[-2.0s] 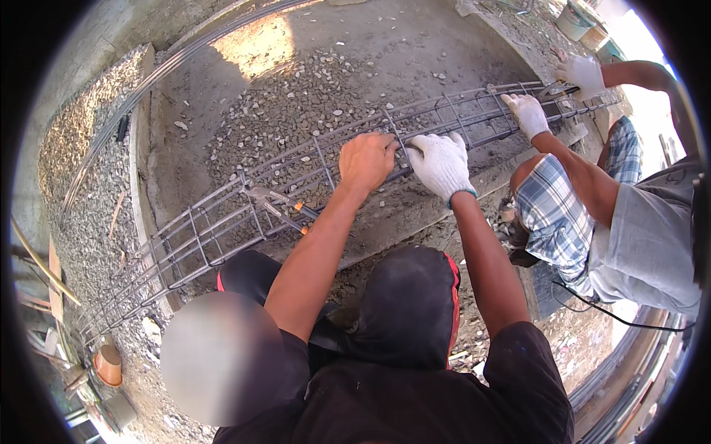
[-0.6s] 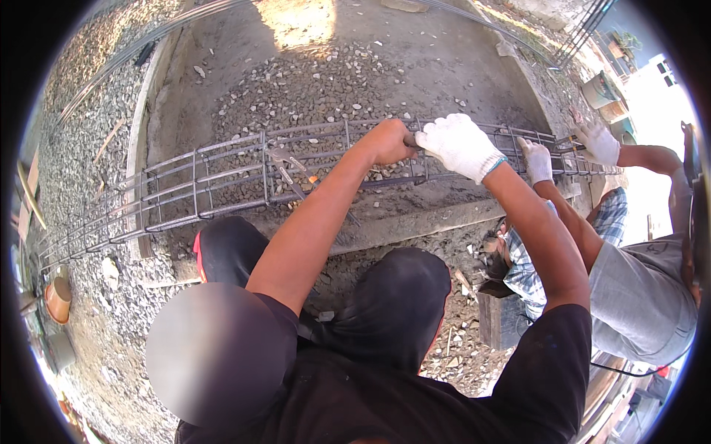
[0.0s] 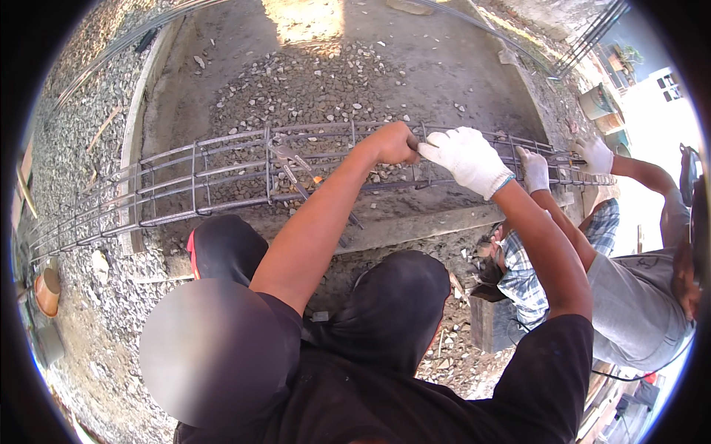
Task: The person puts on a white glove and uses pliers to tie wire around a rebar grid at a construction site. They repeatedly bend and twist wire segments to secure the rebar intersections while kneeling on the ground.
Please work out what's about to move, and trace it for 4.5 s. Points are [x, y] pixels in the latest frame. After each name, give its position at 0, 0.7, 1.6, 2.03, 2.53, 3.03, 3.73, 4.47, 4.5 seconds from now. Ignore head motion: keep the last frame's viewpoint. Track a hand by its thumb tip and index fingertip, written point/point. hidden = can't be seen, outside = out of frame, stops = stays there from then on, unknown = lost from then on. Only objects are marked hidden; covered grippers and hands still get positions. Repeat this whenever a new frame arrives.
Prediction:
pliers with orange and black handles: [300, 175] [300, 175] [300, 175] [309, 160] [478, 152] [460, 145] [448, 148] [450, 140] [449, 141]
left hand: [416, 163]/[420, 154] [414, 161]/[417, 149] [267, 93]/[266, 79] [260, 88]/[258, 74] [342, 202]/[338, 122] [343, 194]/[340, 120] [331, 148]/[332, 120] [328, 140]/[331, 124] [328, 141]/[331, 124]
right hand: [447, 158]/[429, 148] [438, 154]/[437, 150] [325, 170]/[356, 129] [326, 179]/[324, 138] [519, 150]/[512, 147] [498, 144]/[491, 143] [474, 174]/[486, 166] [474, 142]/[488, 132] [474, 144]/[491, 135]

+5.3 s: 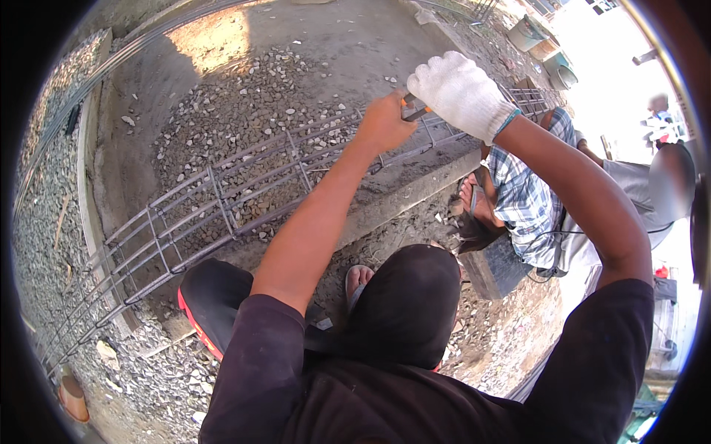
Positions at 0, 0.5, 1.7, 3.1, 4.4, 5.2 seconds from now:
pliers with orange and black handles: [414, 108] [421, 93] [405, 156] [323, 139] hidden hidden
left hand: [414, 126]/[404, 97] [428, 112]/[417, 102] [148, 335]/[141, 327] [183, 356]/[185, 362] unknown
right hand: [432, 96]/[427, 85] [430, 88]/[428, 73] [410, 170]/[422, 140] [331, 167]/[338, 126] [77, 136]/[66, 176] [44, 228]/[56, 263]

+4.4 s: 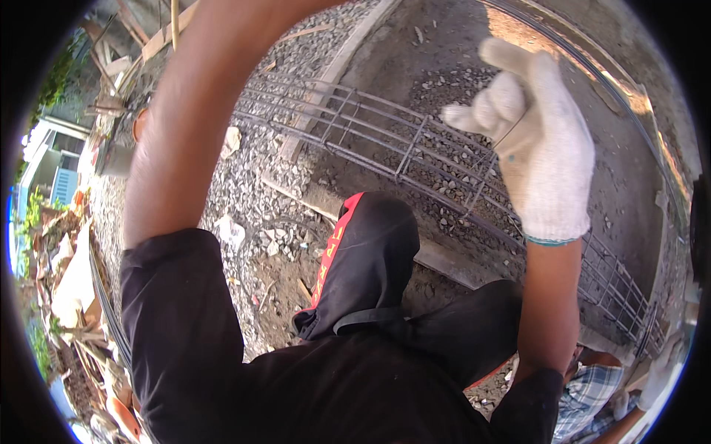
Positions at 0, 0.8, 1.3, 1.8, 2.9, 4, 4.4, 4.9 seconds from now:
thin tie wire: [511, 131] hidden hidden [469, 318] [526, 177] [476, 158] [493, 172] [495, 177]
left hand: outside [335, 158]/[399, 175] [246, 150]/[261, 138] [480, 251]/[469, 280] [542, 172]/[524, 196] [458, 108]/[479, 117] [490, 152]/[502, 153] [486, 151]/[496, 156]
right hand: [547, 60]/[486, 45] [448, 39]/[397, 61] [479, 278]/[478, 266] [395, 326]/[399, 321] [563, 165]/[550, 134] [453, 185]/[466, 188] [472, 183]/[468, 200] [467, 191]/[469, 208]

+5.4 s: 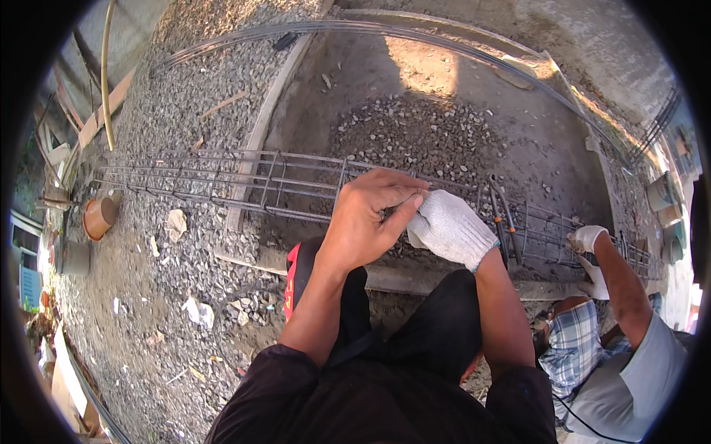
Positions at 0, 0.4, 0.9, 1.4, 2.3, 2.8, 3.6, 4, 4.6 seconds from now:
thin tie wire: [422, 198] [378, 190] [325, 279] hidden hidden hidden hidden [508, 250] [506, 257]
left hand: [416, 200]/[422, 192] [348, 147]/[364, 158] [101, 176]/[108, 177] [231, 86]/[246, 91] [331, 65]/[350, 97] [327, 71]/[343, 93] [291, 57]/[331, 68] [491, 133]/[504, 169] [490, 220]/[482, 210]
right hand: [403, 211]/[416, 222] [386, 208]/[394, 208] [384, 308]/[382, 299] [471, 167]/[508, 105] [415, 201]/[424, 197] [450, 129]/[444, 119] [479, 260]/[491, 233] [520, 290]/[510, 282] [525, 287]/[520, 277]

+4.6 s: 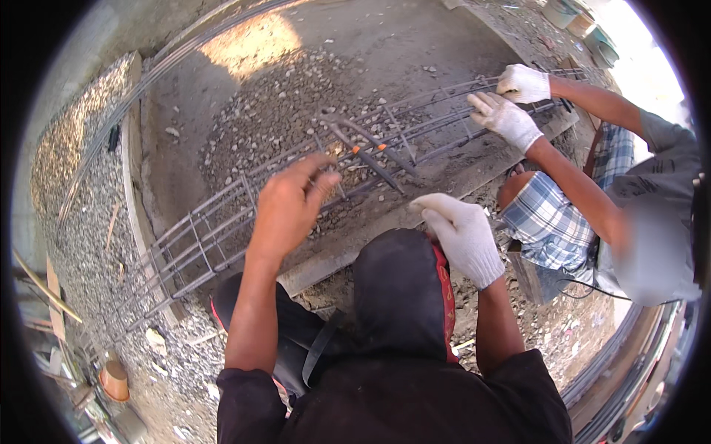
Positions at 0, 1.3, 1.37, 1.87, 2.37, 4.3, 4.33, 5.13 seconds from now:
thin tie wire: [383, 195] [462, 134] [462, 125] [455, 98] [456, 113] hidden hidden [446, 105]
left hand: [330, 175]/[322, 167] [446, 115]/[445, 119] [449, 118]/[448, 119] [452, 120]/[447, 119] [453, 118]/[448, 120] [465, 115]/[451, 118] [463, 115]/[449, 116] [447, 100]/[445, 108]
right hand: [432, 211]/[421, 201] [469, 143]/[471, 142] [473, 130]/[475, 134] [459, 63]/[467, 57] [461, 114]/[456, 102] outside/[390, 2] outside [463, 109]/[464, 112]

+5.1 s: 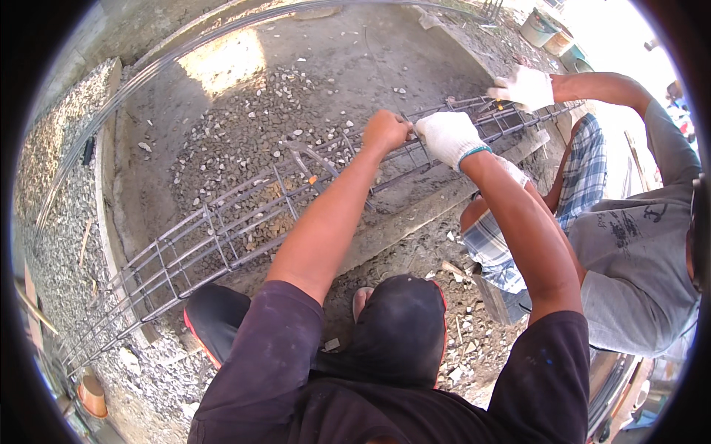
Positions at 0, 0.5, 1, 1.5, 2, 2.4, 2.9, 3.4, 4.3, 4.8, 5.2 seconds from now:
pliers with orange and black handles: [313, 171] [313, 171] [313, 171] [313, 171] [313, 171] [318, 160] [459, 46] [463, 99] [462, 154] [455, 150] [449, 146]
left hand: [412, 123]/[410, 132] [422, 114]/[410, 110] [341, 194]/[339, 191] [336, 248]/[334, 232] [213, 186]/[208, 180] [218, 221]/[220, 218] outside/[258, 431] [296, 412]/[274, 402] [340, 369]/[322, 382] [340, 363]/[321, 379] [335, 363]/[314, 376]
right hand: [427, 133]/[429, 135] [439, 143]/[431, 140] [425, 131]/[437, 139] [456, 186]/[469, 181] [251, 203]/[257, 146] [332, 173]/[339, 154] [497, 62]/[500, 66] [474, 141]/[477, 145] [479, 160]/[482, 159] [468, 147]/[461, 141] [455, 163]/[470, 166]

